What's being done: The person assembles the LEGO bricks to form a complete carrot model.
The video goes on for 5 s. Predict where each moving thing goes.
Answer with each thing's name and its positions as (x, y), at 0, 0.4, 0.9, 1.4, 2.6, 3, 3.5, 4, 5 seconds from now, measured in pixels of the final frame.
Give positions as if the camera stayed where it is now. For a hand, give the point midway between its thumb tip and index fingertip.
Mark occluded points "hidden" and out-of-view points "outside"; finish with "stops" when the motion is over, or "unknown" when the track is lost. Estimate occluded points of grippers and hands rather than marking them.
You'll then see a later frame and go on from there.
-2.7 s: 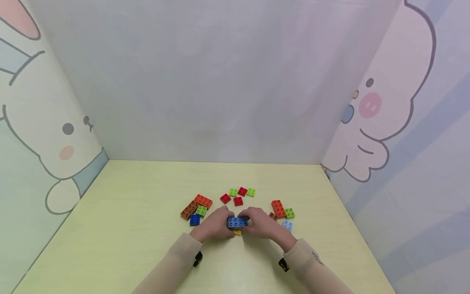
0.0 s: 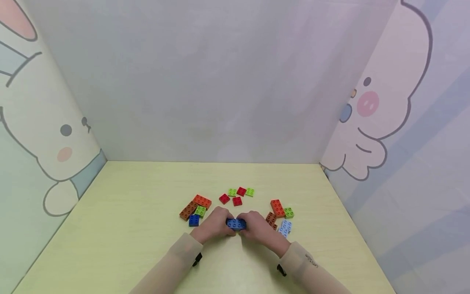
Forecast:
orange 2x4 brick: (278, 208) (278, 208) (278, 208) (278, 208) (278, 208) (278, 208) (278, 208) (276, 204) (268, 198)
right hand: (237, 231) (237, 230) (237, 231) (236, 230) (238, 228) (255, 214) (278, 207) (276, 211) (267, 201)

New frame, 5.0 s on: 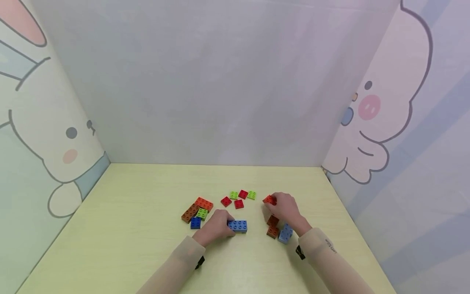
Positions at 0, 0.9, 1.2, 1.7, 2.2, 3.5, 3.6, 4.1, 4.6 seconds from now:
orange 2x4 brick: (270, 201) (261, 204) (257, 209) (253, 215) (250, 216) (248, 219) stops
right hand: (269, 204) (256, 208) (252, 214) (247, 219) (244, 221) (241, 226) stops

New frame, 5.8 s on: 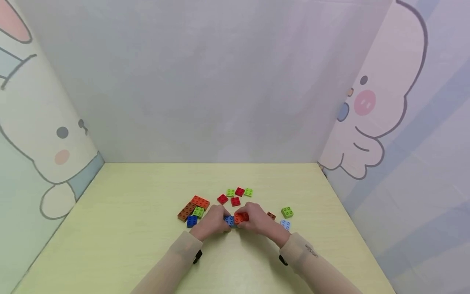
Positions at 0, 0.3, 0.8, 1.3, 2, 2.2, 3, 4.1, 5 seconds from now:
orange 2x4 brick: (201, 202) (201, 202) (201, 202) (201, 202) (201, 202) (201, 202) (205, 203) (210, 202) (219, 208)
left hand: (231, 229) (231, 229) (231, 229) (231, 229) (227, 227) (223, 220) (206, 207) (214, 206) (222, 212)

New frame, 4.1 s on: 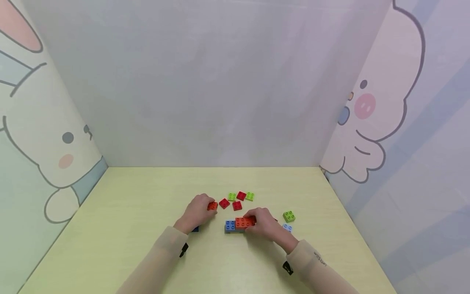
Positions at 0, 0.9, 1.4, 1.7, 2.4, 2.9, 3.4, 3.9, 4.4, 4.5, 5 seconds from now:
orange 2x4 brick: (211, 206) (220, 212) (223, 215) (225, 218) (226, 220) stops
left hand: (215, 210) (224, 216) (227, 219) (229, 222) (232, 225) stops

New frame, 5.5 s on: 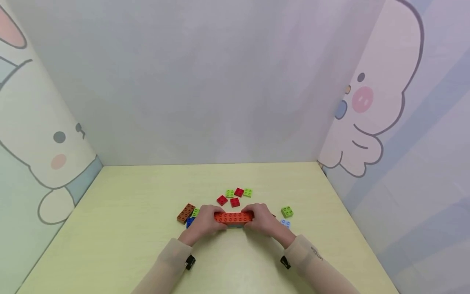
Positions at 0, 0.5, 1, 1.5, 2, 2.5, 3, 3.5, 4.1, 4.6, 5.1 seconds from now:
lime green 2x2 brick: (287, 212) (287, 212) (287, 212) (287, 212) (287, 212) (287, 212) (286, 210) (284, 207) (274, 204) (268, 206) (261, 210)
right hand: (242, 223) (243, 223) (251, 220) (262, 213) (272, 211) (282, 211) (286, 215) (285, 212) (272, 208) (266, 209) (259, 213)

